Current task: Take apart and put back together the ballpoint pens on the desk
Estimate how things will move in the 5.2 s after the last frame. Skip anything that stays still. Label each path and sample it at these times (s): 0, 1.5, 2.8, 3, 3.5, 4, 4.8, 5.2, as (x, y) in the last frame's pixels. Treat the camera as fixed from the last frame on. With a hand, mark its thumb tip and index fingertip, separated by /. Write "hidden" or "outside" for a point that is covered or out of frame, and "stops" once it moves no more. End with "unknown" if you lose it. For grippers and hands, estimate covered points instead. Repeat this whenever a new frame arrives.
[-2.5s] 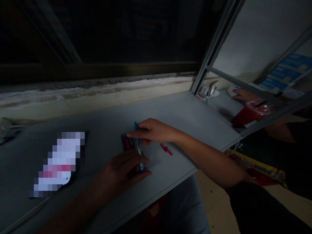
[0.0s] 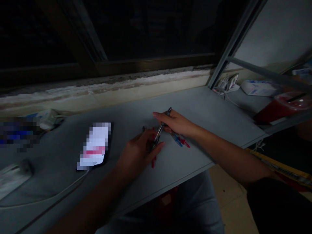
black ballpoint pen: (160, 129) (154, 122) (155, 126) (155, 122) (153, 122) (153, 125) (154, 126) (160, 130)
left hand: (161, 142)/(158, 137) (150, 132)/(153, 133) (153, 134)/(154, 137) (151, 133)/(154, 134) (149, 130)/(151, 133) (150, 131)/(152, 132) (150, 132)/(152, 138) (163, 150)/(163, 140)
right hand: (151, 114)/(165, 126) (161, 116)/(161, 111) (166, 100)/(166, 98) (162, 107)/(162, 105) (160, 117)/(157, 109) (157, 113)/(165, 116) (157, 115)/(168, 121) (154, 113)/(167, 118)

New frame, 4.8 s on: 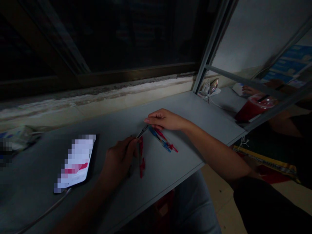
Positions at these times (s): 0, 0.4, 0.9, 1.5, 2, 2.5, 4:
black ballpoint pen: (140, 135) (146, 138) (148, 148) (149, 149) (152, 147) (151, 147) (156, 145)
red ballpoint pen: (142, 157) (142, 157) (142, 157) (142, 157) (142, 157) (142, 157) (142, 140)
left hand: (137, 141)/(140, 147) (151, 158)/(151, 148) (160, 173)/(155, 167) (160, 172)/(157, 169) (156, 167)/(160, 165) (155, 166)/(159, 168) (141, 145)/(144, 148)
right hand: (142, 124)/(155, 128) (140, 122)/(153, 125) (139, 136)/(152, 138) (141, 138)/(154, 141) (142, 135)/(154, 138) (142, 135)/(154, 138) (136, 129)/(156, 132)

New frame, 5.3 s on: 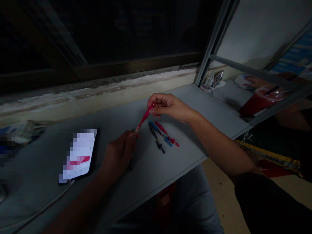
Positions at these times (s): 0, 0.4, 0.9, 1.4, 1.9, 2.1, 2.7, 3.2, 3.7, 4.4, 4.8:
red ballpoint pen: (138, 127) (139, 129) (138, 130) (138, 132) (141, 132) (145, 137) (147, 145) (147, 144) (152, 141) (152, 144) (152, 144)
black ballpoint pen: (131, 164) (131, 164) (131, 164) (131, 164) (131, 164) (131, 164) (131, 164) (131, 164) (131, 164) (133, 134) (142, 131)
left hand: (133, 135)/(138, 140) (136, 137)/(141, 138) (137, 138)/(140, 137) (137, 136)/(140, 140) (139, 141)/(139, 133) (150, 153)/(151, 138) (160, 171)/(154, 161) (159, 167)/(153, 160) (159, 162)/(156, 149) (135, 140)/(135, 143) (141, 143)/(139, 135)
right hand: (148, 115)/(148, 109) (147, 111)/(147, 107) (143, 120)/(152, 120) (144, 120)/(149, 123) (140, 119)/(156, 125) (138, 118)/(151, 125) (136, 133)/(152, 135) (138, 134)/(152, 137) (141, 130)/(153, 131) (135, 137)/(147, 137) (134, 117)/(153, 129)

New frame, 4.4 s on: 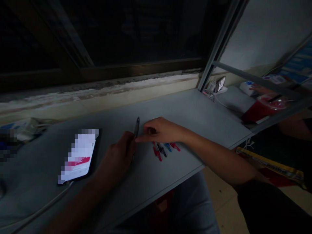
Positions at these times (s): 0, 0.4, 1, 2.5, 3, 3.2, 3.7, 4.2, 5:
black ballpoint pen: (135, 136) (146, 132) (143, 131) (144, 135) stops
left hand: (136, 142)/(136, 145) (143, 146)/(141, 137) (136, 138)/(139, 146) (142, 141)/(147, 146) (143, 143)/(147, 147) (143, 142)/(147, 146) (142, 141)/(146, 143) (142, 141)/(145, 146) (141, 141)/(142, 146)
right hand: (138, 140)/(149, 140) (137, 120)/(156, 132) (141, 134)/(149, 129) (153, 112)/(153, 103) (156, 106)/(156, 98) (156, 105)/(157, 98) (145, 118)/(159, 120) (148, 120)/(157, 122) (145, 121)/(163, 124)

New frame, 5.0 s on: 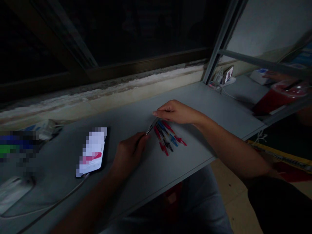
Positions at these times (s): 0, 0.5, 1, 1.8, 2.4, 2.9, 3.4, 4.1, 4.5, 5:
black ballpoint pen: (149, 131) (156, 141) (156, 141) (155, 136) (155, 136) (154, 133) (154, 133) (126, 124) (98, 129) (58, 137)
left hand: (147, 137)/(148, 142) (164, 163)/(166, 154) (164, 163)/(168, 156) (160, 157)/(164, 153) (162, 160)/(167, 151) (161, 155)/(163, 151) (160, 155)/(162, 151) (141, 136)/(138, 130) unknown
right hand: (149, 117)/(168, 119) (144, 122)/(157, 127) (144, 127)/(157, 130) (145, 126)/(149, 118) (145, 126)/(149, 119) (145, 125)/(146, 115) (144, 122)/(147, 114) (147, 115)/(150, 111) (150, 120)/(153, 123) (162, 123)/(164, 123)

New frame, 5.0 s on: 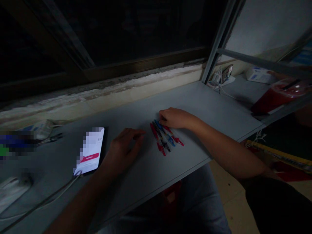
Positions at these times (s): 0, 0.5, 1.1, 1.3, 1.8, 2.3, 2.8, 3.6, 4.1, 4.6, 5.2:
blue ballpoint pen: (165, 133) (161, 137) (163, 141) stops
red ballpoint pen: (158, 139) (155, 141) (155, 145) stops
red ballpoint pen: (172, 135) (171, 138) (150, 134) (145, 130) (145, 130) (143, 125) (143, 128) stops
left hand: (143, 138)/(146, 135) (154, 149)/(158, 142) (151, 143)/(150, 135) (148, 140)/(144, 131) (141, 135)/(145, 144) (140, 136)/(142, 128) (140, 134)/(144, 141) (139, 133)/(141, 135) (141, 134)/(142, 139) (142, 134)/(144, 137) (141, 133)/(142, 140)
right hand: (161, 123)/(162, 123) (162, 129)/(165, 130) (147, 118)/(152, 123) (145, 111)/(153, 118) (141, 113)/(160, 126) (141, 111)/(162, 122) (147, 126)/(155, 124) (151, 118)/(155, 115) (154, 103)/(156, 97) (152, 107)/(153, 102) (147, 113)/(156, 119)

